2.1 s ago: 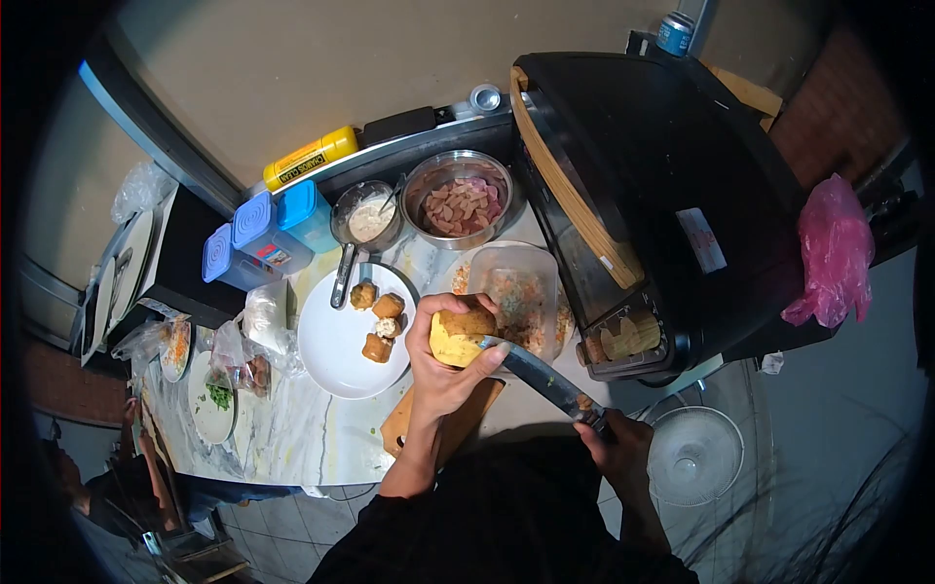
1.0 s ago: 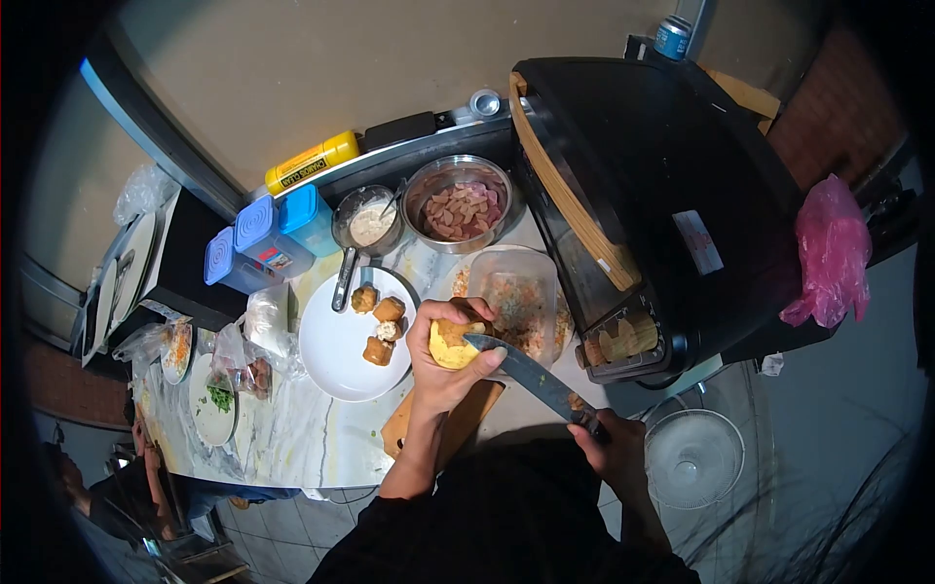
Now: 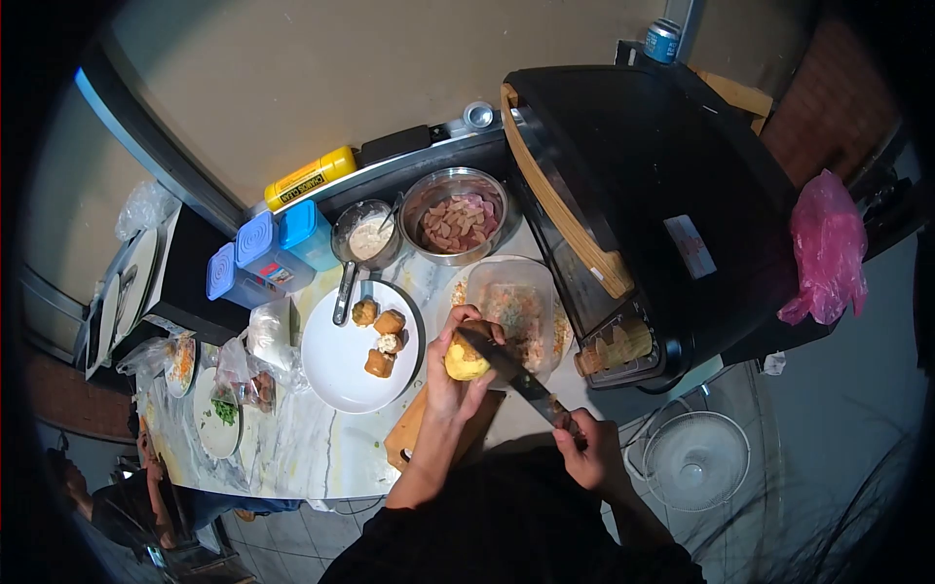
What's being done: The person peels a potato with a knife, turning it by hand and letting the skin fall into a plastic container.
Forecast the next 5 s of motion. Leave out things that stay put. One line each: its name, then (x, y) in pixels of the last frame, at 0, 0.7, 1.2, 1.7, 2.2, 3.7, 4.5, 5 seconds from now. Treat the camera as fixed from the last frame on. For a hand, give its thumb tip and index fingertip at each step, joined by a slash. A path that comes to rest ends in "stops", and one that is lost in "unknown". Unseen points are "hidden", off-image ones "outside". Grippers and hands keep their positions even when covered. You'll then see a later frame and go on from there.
partly peeled potato: (470, 352) (477, 353) (472, 359) (466, 361) (465, 383) (466, 365) (472, 385) (477, 365)
large dark kitchen knife: (517, 378) (432, 374) (412, 379) (406, 382) (431, 348) (413, 381) (441, 355) (426, 386)
left hand: (437, 325)/(474, 314) (447, 349)/(468, 324) (449, 357)/(460, 339) (452, 360)/(453, 345) (434, 367)/(459, 349) (462, 375)/(453, 362) (437, 370)/(455, 355) (454, 356)/(464, 344)
right hand: (555, 428)/(560, 431) (487, 414)/(513, 398) (475, 414)/(510, 392) (465, 416)/(508, 390) (488, 389)/(525, 376) (473, 412)/(511, 393) (494, 388)/(521, 374) (482, 411)/(512, 390)

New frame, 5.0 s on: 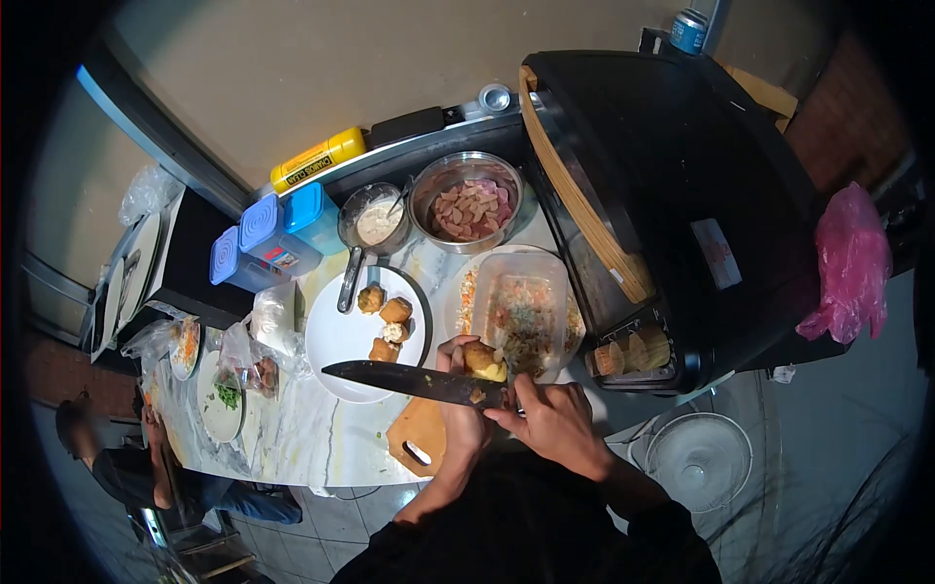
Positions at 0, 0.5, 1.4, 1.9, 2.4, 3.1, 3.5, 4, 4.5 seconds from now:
left hand: (461, 354)/(471, 340) (471, 361)/(460, 361) (472, 357)/(466, 362) (479, 359)/(468, 357) (458, 360)/(458, 367) (473, 369)/(461, 357) (457, 356)/(470, 345) (449, 354)/(487, 357) (451, 351)/(487, 354)

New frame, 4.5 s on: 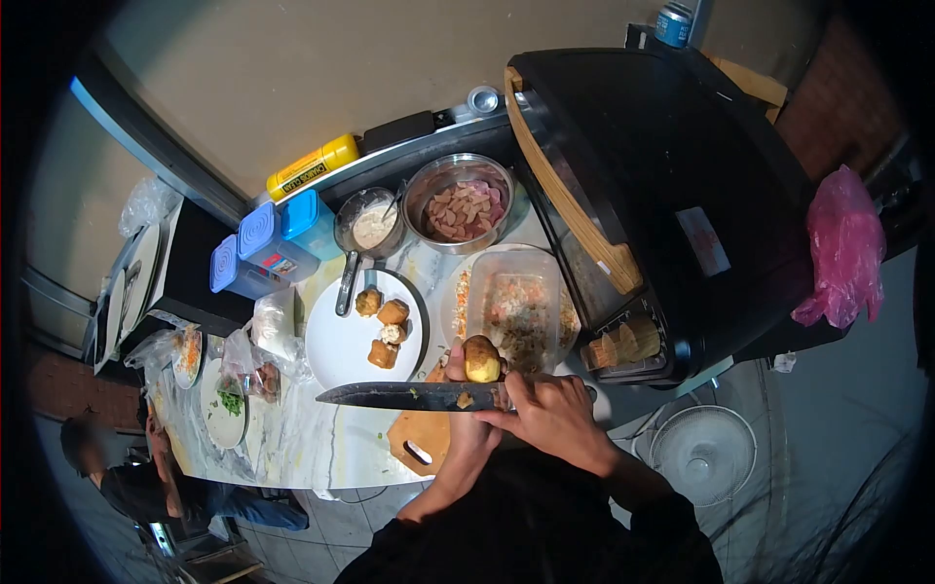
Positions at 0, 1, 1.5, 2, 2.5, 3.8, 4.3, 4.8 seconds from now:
left hand: (446, 349)/(482, 350) (442, 354)/(471, 357) (466, 356)/(478, 363) (455, 350)/(478, 346) stops

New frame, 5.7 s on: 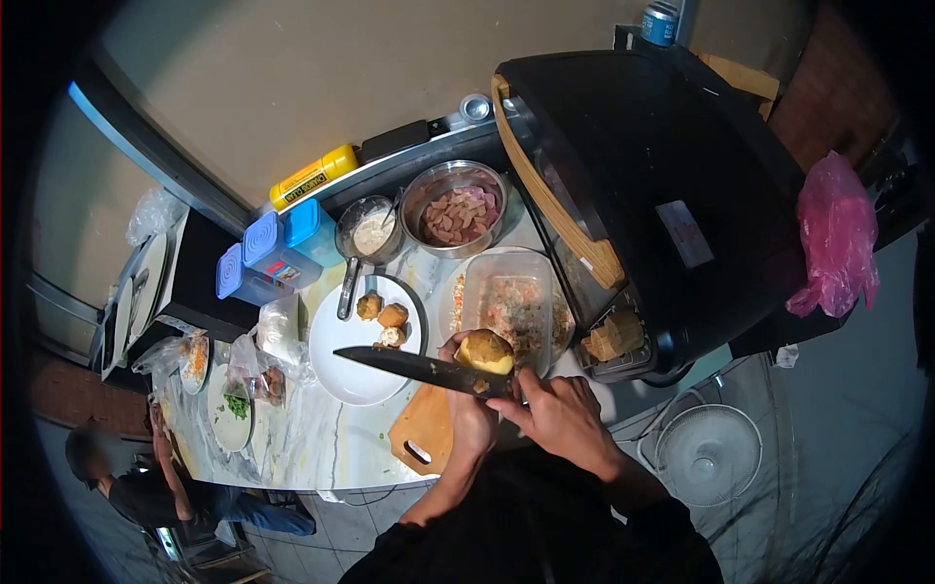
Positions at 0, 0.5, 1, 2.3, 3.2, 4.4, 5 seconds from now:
large dark kitchen knife: (438, 372) (436, 373) (432, 379) (426, 398) (424, 379) (417, 381) (413, 378)
left hand: (460, 358)/(470, 335) (470, 363)/(468, 335) (475, 363)/(481, 332) (443, 358)/(469, 335) (469, 368)/(468, 344) (467, 374)/(461, 338) (469, 378)/(459, 341)
right hand: (492, 403)/(526, 389) (492, 406)/(522, 389) (489, 410)/(518, 393) (484, 421)/(522, 387) (479, 405)/(520, 378) (475, 405)/(516, 377) (473, 401)/(513, 376)

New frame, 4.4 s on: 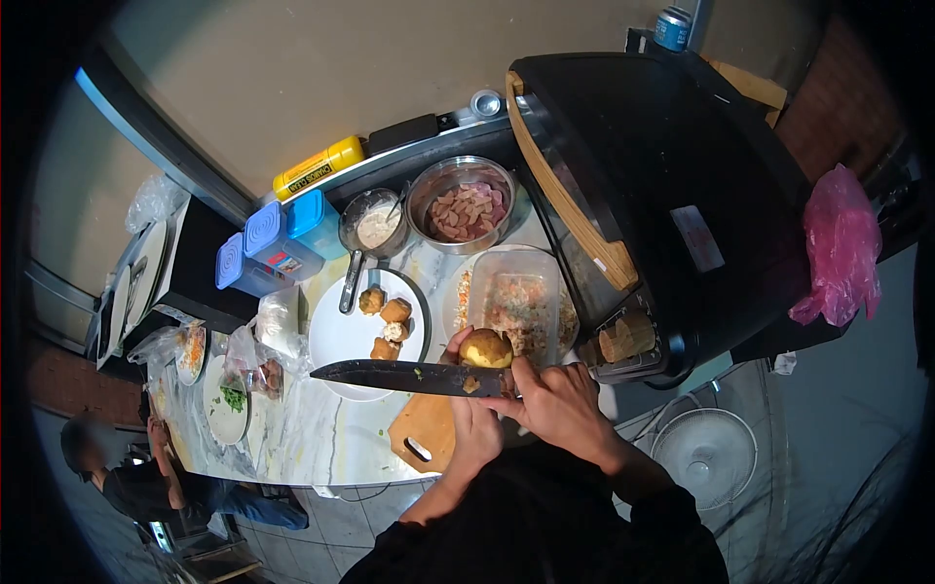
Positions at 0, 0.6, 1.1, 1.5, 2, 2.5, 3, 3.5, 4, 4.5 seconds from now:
left hand: (477, 373)/(470, 335) (478, 377)/(468, 338) (480, 380)/(470, 340) (483, 380)/(472, 341) (490, 386)/(480, 343) (492, 384)/(479, 343) (486, 383)/(472, 342) (481, 384)/(463, 345) (496, 385)/(471, 344) (498, 391)/(477, 349)

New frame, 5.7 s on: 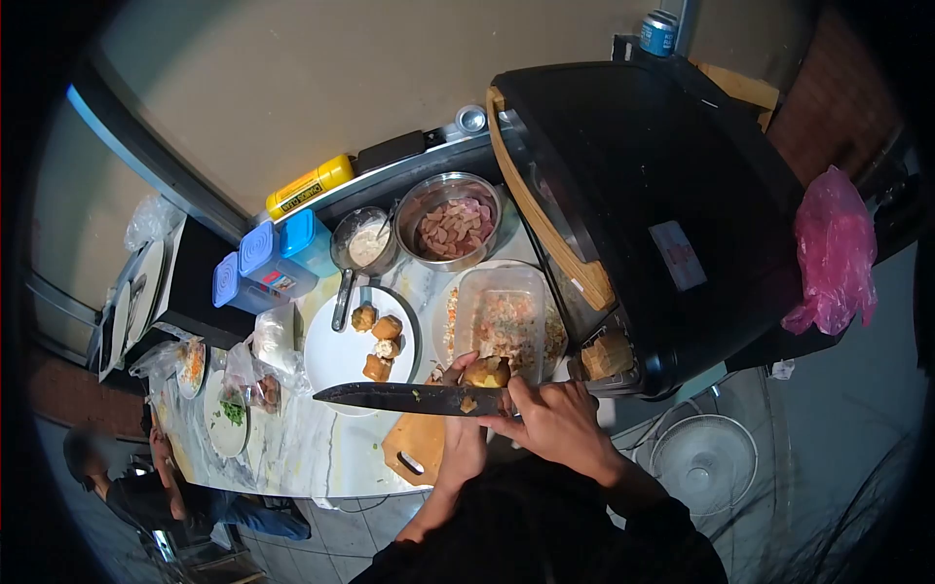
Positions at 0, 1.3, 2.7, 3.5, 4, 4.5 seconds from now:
partly peeled potato: (486, 374) (467, 366) (485, 363) (486, 369) (481, 364) (476, 363)
large dark kitchen knife: (424, 399) (408, 387) (427, 380) (433, 368) (421, 382) (417, 377)
left hand: (480, 395)/(475, 357) (461, 381)/(460, 351) (485, 396)/(474, 348) (486, 396)/(471, 355) (477, 390)/(468, 351) (475, 392)/(470, 355)
right hand: (481, 423)/(519, 397) (459, 416)/(495, 386) (480, 408)/(518, 385) (485, 396)/(522, 380) (475, 410)/(513, 386) (469, 403)/(509, 381)

